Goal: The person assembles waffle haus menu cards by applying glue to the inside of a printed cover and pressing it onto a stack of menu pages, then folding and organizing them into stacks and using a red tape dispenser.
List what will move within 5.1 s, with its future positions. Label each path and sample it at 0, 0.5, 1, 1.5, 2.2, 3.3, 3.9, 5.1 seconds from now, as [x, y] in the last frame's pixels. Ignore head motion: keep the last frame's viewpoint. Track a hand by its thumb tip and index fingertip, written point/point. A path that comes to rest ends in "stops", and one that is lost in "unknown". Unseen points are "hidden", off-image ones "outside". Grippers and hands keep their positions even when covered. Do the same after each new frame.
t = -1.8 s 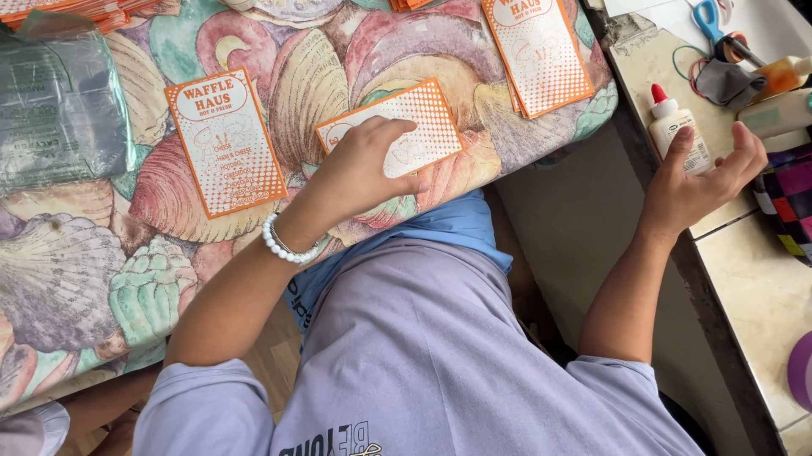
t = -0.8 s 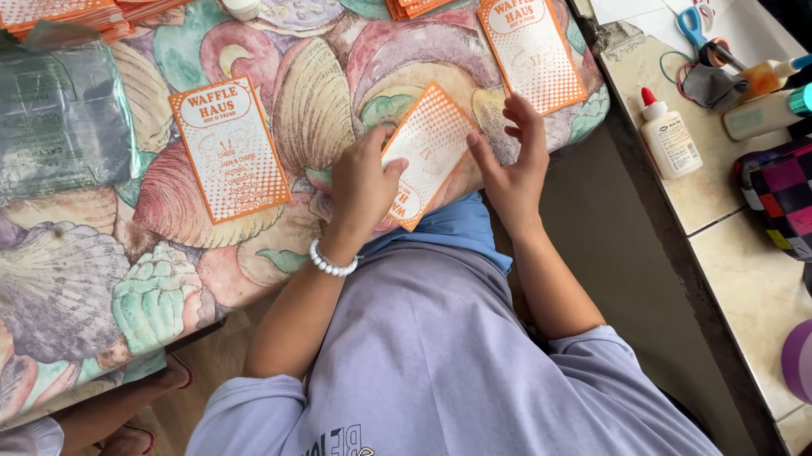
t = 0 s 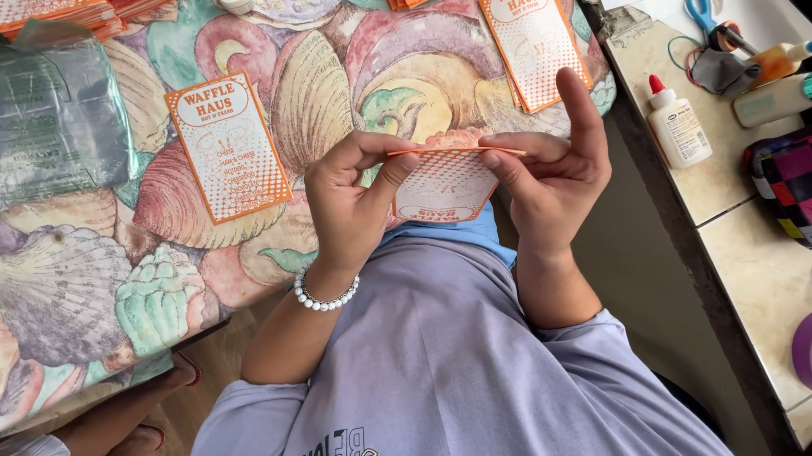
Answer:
orange and white Waffle Haus paper cover: [448, 181] [437, 176] [415, 175] [407, 179] [421, 155] [408, 143] [402, 153] [427, 99]
left hand: [415, 153]/[408, 149] [407, 154]/[406, 150] [378, 149]/[384, 146] [406, 163]/[383, 116] [341, 142]/[336, 138] [336, 144]/[336, 144] [343, 139]/[343, 142] [346, 147]/[355, 137]
right hand: [486, 153]/[569, 81] [459, 158]/[480, 113] [465, 139]/[471, 121] [434, 171]/[453, 73] [496, 124]/[552, 59] [444, 115]/[460, 70] [456, 108]/[460, 108] [455, 153]/[465, 98]

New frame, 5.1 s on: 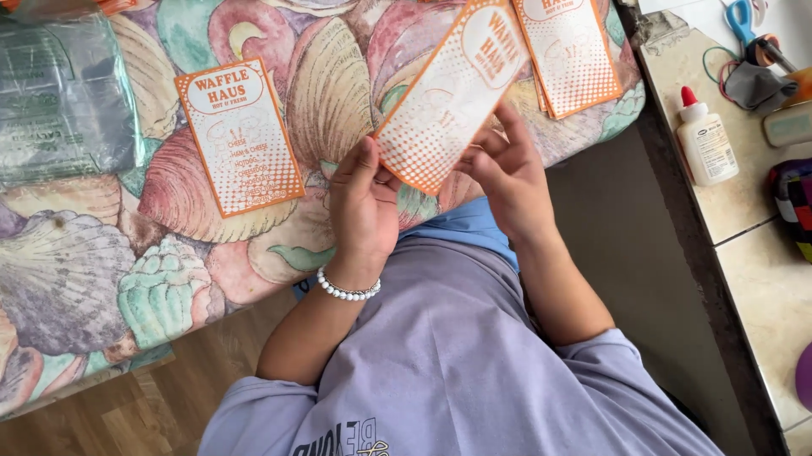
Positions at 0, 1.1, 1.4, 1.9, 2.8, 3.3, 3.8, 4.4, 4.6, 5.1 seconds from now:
orange and white Waffle Haus paper cover: [452, 95] [565, 36] [566, 50] stops
orange and white Waffle Haus paper cover: [240, 137] [229, 117] [332, 68] [399, 60] [396, 86] [407, 83] stops
white glue bottle with red cap: [705, 142] [705, 142] [705, 142] [705, 142] [697, 125] [728, 130] [728, 106] [426, 137] [415, 141] [412, 146]
left hand: [366, 143]/[375, 132] [279, 129]/[268, 139] [317, 110]/[321, 105] [377, 85]/[346, 51] [382, 147]/[408, 114] [395, 134]/[412, 104] [380, 155]/[401, 115] [385, 163]/[403, 117] stops
right hand: [479, 156]/[493, 98] [524, 87]/[564, 37] [463, 127]/[488, 74] [446, 106]/[479, 41] [668, 146]/[723, 106] [703, 136]/[745, 125] [650, 117]/[711, 100] [410, 144]/[434, 142] [402, 141]/[421, 141] [406, 143]/[425, 150]

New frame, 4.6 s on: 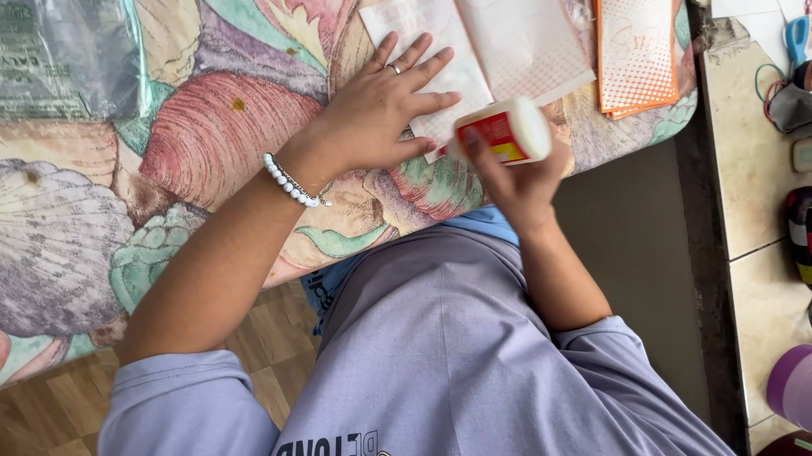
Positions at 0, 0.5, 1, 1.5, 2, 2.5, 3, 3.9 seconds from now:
orange and white Waffle Haus paper cover: [476, 58] [476, 58] [476, 58] [476, 58] [476, 58] [476, 58] [476, 58] [431, 87]
white glue bottle with red cap: [501, 134] [494, 140] [491, 140] [492, 144] [519, 131] [525, 131] [554, 126] [685, 117]
left hand: [433, 147]/[459, 98] [432, 146]/[460, 97] [433, 148]/[459, 98] [433, 147]/[460, 97] [434, 146]/[460, 98] [433, 146]/[460, 97] [434, 146]/[461, 97] [473, 158]/[477, 110]
right hand: [470, 129]/[489, 131] [475, 132]/[491, 141] [475, 132]/[498, 140] [477, 132]/[496, 139] [505, 119]/[517, 124] [513, 120]/[525, 122] [540, 111]/[549, 127] [677, 104]/[683, 115]

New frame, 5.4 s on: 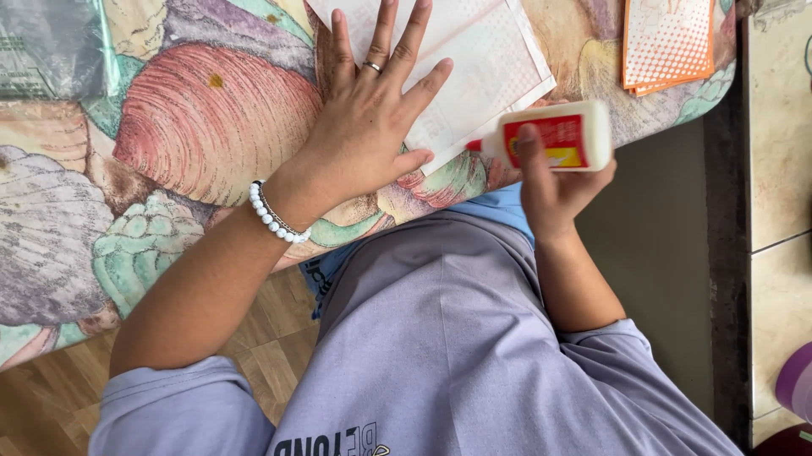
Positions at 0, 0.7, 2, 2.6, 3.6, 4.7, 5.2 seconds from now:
orange and white Waffle Haus paper cover: [438, 57] [438, 57] [438, 57] [438, 57] [426, 34] [477, 69] [491, 76]
white glue bottle with red cap: [549, 139] [564, 130] [617, 103] [598, 106] [740, 148] [798, 166] [795, 161]
left hand: [432, 155]/[450, 58] [430, 159]/[450, 59] [431, 158]/[449, 55] [429, 161]/[449, 57] [387, 51]/outside [430, 45]/[429, 33] [471, 171]/[457, 123]
right hand: [524, 125]/[538, 120] [544, 115]/[555, 116] [597, 84]/[625, 101] [582, 90]/[608, 107] [739, 160]/outside [800, 168]/outside [801, 165]/outside

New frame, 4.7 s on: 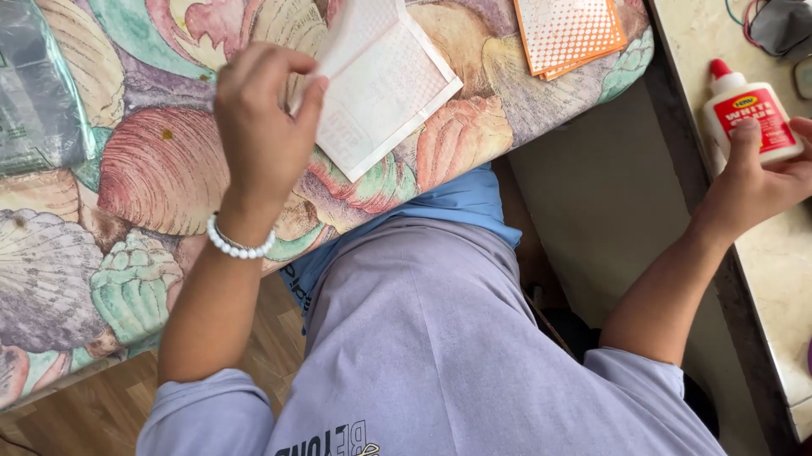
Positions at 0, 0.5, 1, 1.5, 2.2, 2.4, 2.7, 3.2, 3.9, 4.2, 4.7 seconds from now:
orange and white Waffle Haus paper cover: [378, 89] [393, 92] [398, 94] [428, 152] [428, 197] [431, 193] [400, 177] [397, 152] [426, 156] [428, 153] [397, 141]
left hand: [323, 77]/[313, 67] [390, 177]/[367, 137] [356, 107]/[345, 59] [375, 176]/[357, 126] [358, 175]/[355, 167] [382, 173]/[376, 163] [373, 172]/[370, 167] [285, 157]/[280, 137] [336, 147]/[331, 137] [342, 145]/[338, 138] [348, 186]/[341, 136]
right hand: [750, 124]/[789, 124] [752, 121]/[801, 113] [659, 115]/[695, 96] [430, 113]/outside [481, 159]/[620, 70] [472, 152]/[555, 81] [396, 172]/[404, 152] [449, 178]/[492, 88] [509, 110]/[583, 41] [512, 99]/[581, 31] [433, 73]/[426, 56]

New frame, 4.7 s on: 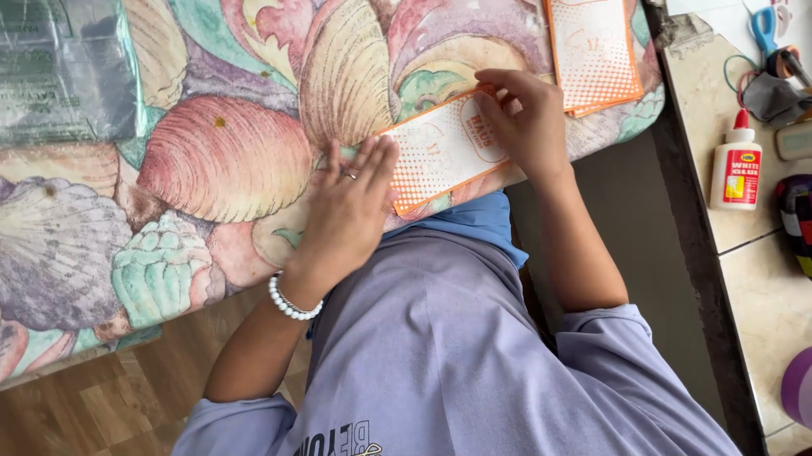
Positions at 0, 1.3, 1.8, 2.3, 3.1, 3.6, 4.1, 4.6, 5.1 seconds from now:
orange and white Waffle Haus paper cover: [439, 149] [440, 146] [440, 149] [475, 152] [602, 30] [644, 3] [603, 38] [607, 17] hidden
stack of Waffle Haus paper covers: [593, 51] [593, 51] [593, 51] [593, 51] [596, 24] outside [604, 26] outside [620, 0]
left hand: [392, 185]/[395, 137] [404, 189]/[403, 144] [400, 185]/[396, 140] [451, 183]/[429, 139] [586, 25]/outside [596, 26]/outside [583, 50]/[578, 11] [571, 23]/outside [592, 8]/outside
right hand: [483, 92]/[480, 75] [472, 160]/[467, 110] [489, 113]/[482, 80] [497, 192]/[564, 140] [596, 52]/[662, 15] [617, 32]/outside [612, 53]/[677, 14] [583, 64]/[618, 22] [585, 30]/outside

